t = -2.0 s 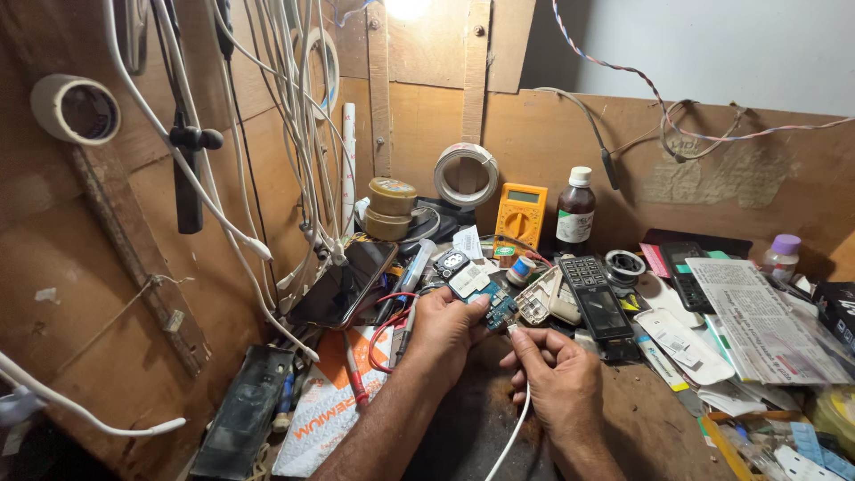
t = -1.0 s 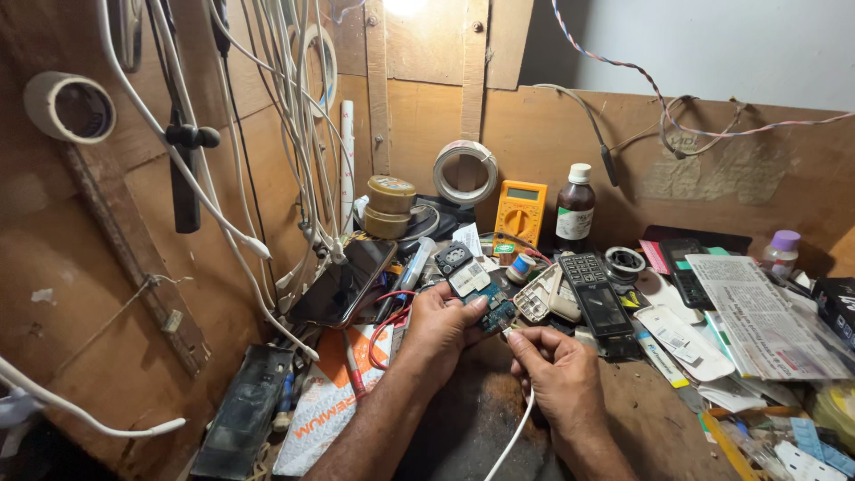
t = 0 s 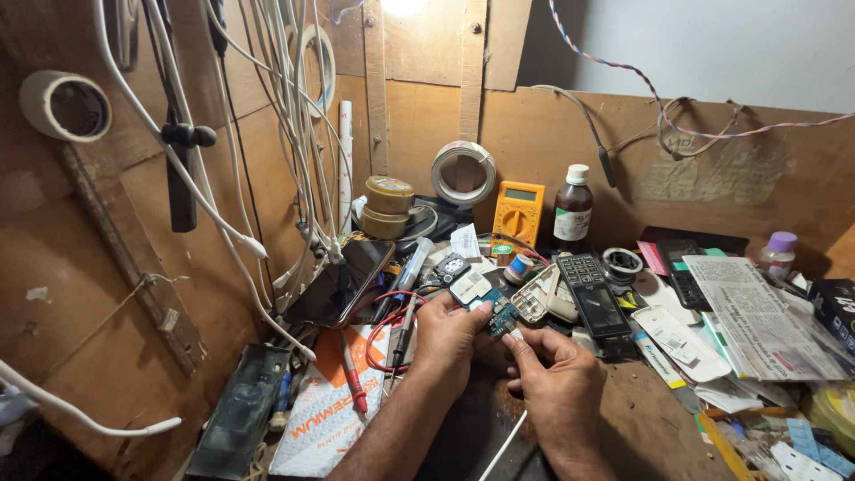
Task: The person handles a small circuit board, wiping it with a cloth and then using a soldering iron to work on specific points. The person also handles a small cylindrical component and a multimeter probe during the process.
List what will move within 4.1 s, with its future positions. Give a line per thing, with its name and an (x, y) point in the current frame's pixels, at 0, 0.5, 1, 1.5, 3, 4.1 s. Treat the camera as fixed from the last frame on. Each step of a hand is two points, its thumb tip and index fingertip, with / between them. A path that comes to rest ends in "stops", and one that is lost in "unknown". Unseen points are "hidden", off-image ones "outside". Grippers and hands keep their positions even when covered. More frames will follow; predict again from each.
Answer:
left hand: (487, 304)/(481, 297) (488, 304)/(482, 294) (485, 304)/(482, 295) (488, 306)/(483, 296) (483, 307)/(481, 299) (481, 286)/(497, 288)

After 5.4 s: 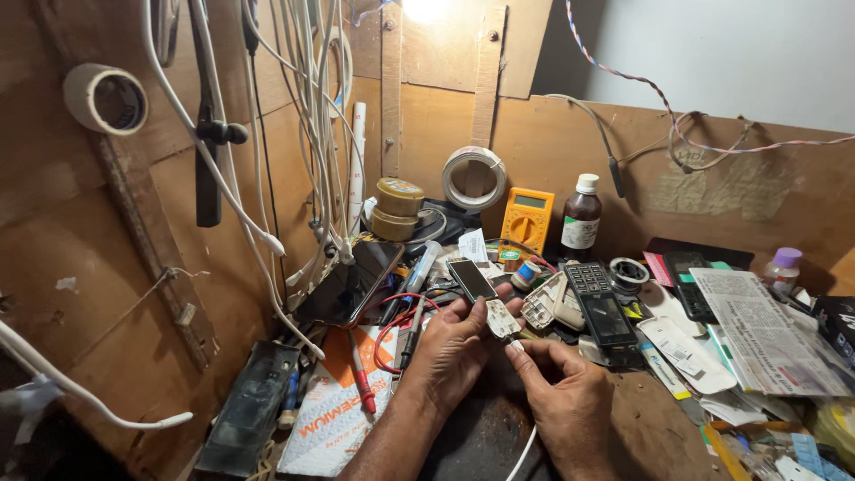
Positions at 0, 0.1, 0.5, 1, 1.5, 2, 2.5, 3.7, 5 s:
blue phone circuit board: (484, 297) (483, 297) (484, 298) (496, 298) (503, 299) (503, 301) (491, 299) (471, 290) (481, 304)
white charging cable: (533, 436) (532, 436) (533, 436) (537, 425) (542, 419) (545, 421) (545, 425) (542, 426) (536, 423)
white keypad membrane: (501, 318) (500, 318) (502, 319) (498, 341) hidden hidden hidden hidden hidden
left hand: (480, 298)/(499, 289) (478, 299)/(497, 288) (481, 301)/(498, 289) (496, 312)/(486, 298) (494, 317)/(497, 292) (500, 333)/(497, 292) (494, 306)/(492, 301) (480, 296)/(476, 286) (491, 312)/(438, 277)
right hand: (515, 350)/(520, 345) (511, 355)/(517, 345) (517, 354)/(523, 346) (529, 345)/(524, 346) (538, 340)/(531, 349) (539, 339)/(532, 346) (530, 342)/(521, 349) (528, 344)/(523, 351) (520, 344)/(513, 352)

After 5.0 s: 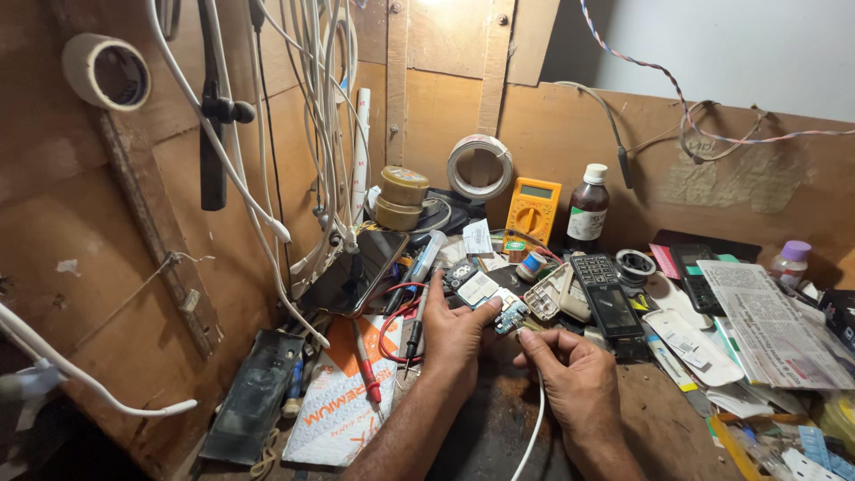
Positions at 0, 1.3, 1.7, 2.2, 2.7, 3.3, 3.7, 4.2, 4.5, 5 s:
blue phone circuit board: (486, 295) (492, 293) (491, 294) (490, 295) (484, 282) (482, 282) (495, 251) (456, 313) (468, 316) (475, 309)
white charging cable: (541, 414) (538, 433) (539, 430) (538, 432) (538, 420) (539, 415) (449, 415) (482, 339) (499, 299) (506, 328)
left hand: (496, 303)/(443, 268) (503, 306)/(454, 251) (503, 306)/(447, 256) (500, 306)/(445, 259) (497, 291)/(441, 238) (488, 290)/(441, 256) (503, 266)/(499, 238) (470, 325)/(456, 283) (471, 333)/(458, 304) (474, 324)/(466, 293)
right hand: (526, 335)/(519, 344) (520, 347)/(529, 338) (521, 345)/(528, 337) (520, 344)/(528, 339) (527, 339)/(532, 335) (540, 335)/(541, 340) (527, 278)/(518, 268) (462, 260)/(469, 238) (525, 287)/(525, 277) (547, 323)/(547, 308)

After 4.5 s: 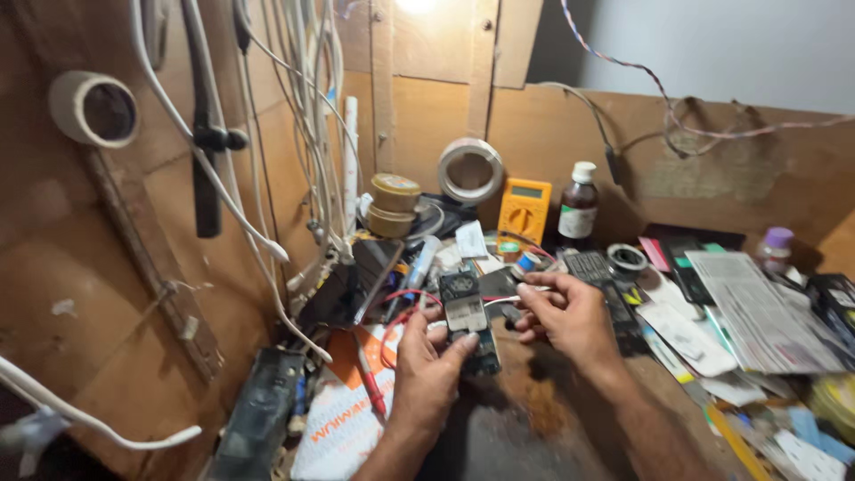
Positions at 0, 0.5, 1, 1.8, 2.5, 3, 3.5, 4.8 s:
blue phone circuit board: (468, 321) (474, 314) (485, 287) (562, 301) (573, 302) (565, 300) (565, 314) (492, 292)
white charging cable: (497, 302) (427, 378) stops
left hand: (471, 338)/(457, 310) (474, 329)/(464, 299) (482, 301)/(479, 270) (510, 334)/(510, 301) (483, 328)/(478, 288) (531, 316)/(529, 295) (526, 326)/(531, 303) (454, 272)/(484, 269)
right hand: (522, 288)/(522, 278) (546, 323)/(545, 308) (528, 334)/(520, 313) (590, 305)/(588, 313) (600, 305)/(602, 317) (592, 301)/(588, 311) (594, 300)/(592, 297) (629, 289)/(616, 302)

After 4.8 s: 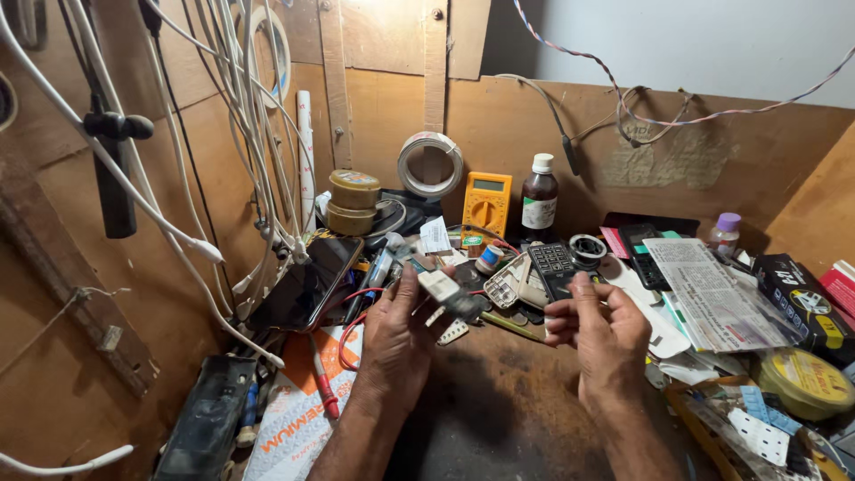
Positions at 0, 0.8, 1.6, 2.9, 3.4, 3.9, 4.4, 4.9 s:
blue phone circuit board: (442, 287) (441, 326) (454, 338) (462, 326) (483, 346) (441, 328) (448, 315) (431, 310)
left hand: (402, 268)/(434, 264) (444, 312)/(453, 304) (454, 333)/(460, 314) (470, 340)/(460, 313) (485, 345)/(476, 324) (431, 292)/(447, 292) (430, 286)/(472, 288) (416, 284)/(448, 293)
right hand: (580, 277)/(570, 291) (532, 307)/(537, 309) (520, 312)/(529, 318) (517, 337)/(531, 334) (541, 320)/(551, 322) (525, 323)/(534, 322) (515, 335)/(526, 327) (523, 333)/(537, 334)

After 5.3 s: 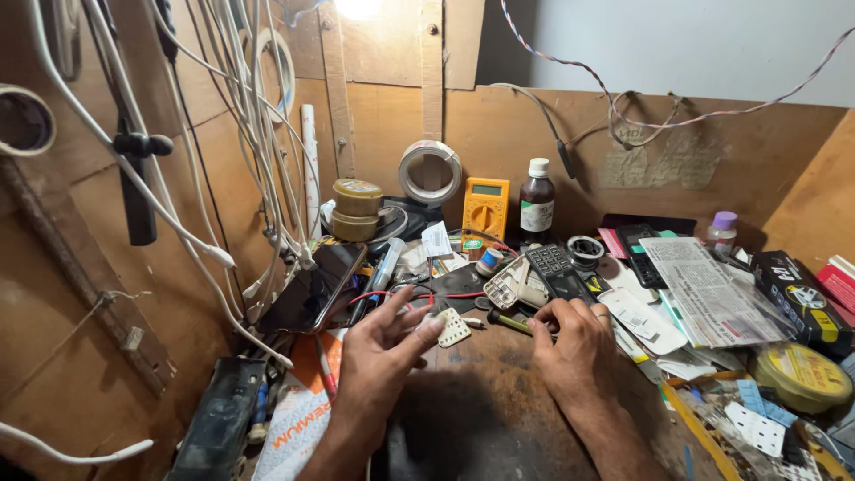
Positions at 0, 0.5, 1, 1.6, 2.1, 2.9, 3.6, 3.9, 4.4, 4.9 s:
blue phone circuit board: (419, 318) (423, 332) (427, 333) (442, 340) (445, 338) (400, 315) (497, 365) (502, 364) (499, 366) (475, 369)
white keypad membrane: (452, 327) (452, 327) (470, 298) (519, 285) stops
folded newspaper: (707, 293) (707, 293) (707, 293) (707, 293) (684, 259) (541, 313) (533, 377) (523, 377) (523, 377) (499, 389)
left hand: (435, 327)/(409, 294) (441, 337)/(399, 303) (444, 338)/(401, 298) (460, 355)/(422, 300) (461, 350)/(423, 299) (419, 320)/(374, 287) (499, 395)/(480, 315) (506, 392)/(479, 318) (499, 397)/(482, 325) (471, 401)/(444, 323)
right hand: (532, 325)/(542, 326) (475, 324)/(484, 312) (485, 286)/(489, 284) (538, 277)/(553, 264) (675, 299)/(690, 303) (599, 332)/(581, 307) (588, 347)/(588, 339) (550, 375)/(551, 360) (560, 358)/(576, 354) (521, 371)/(534, 364)

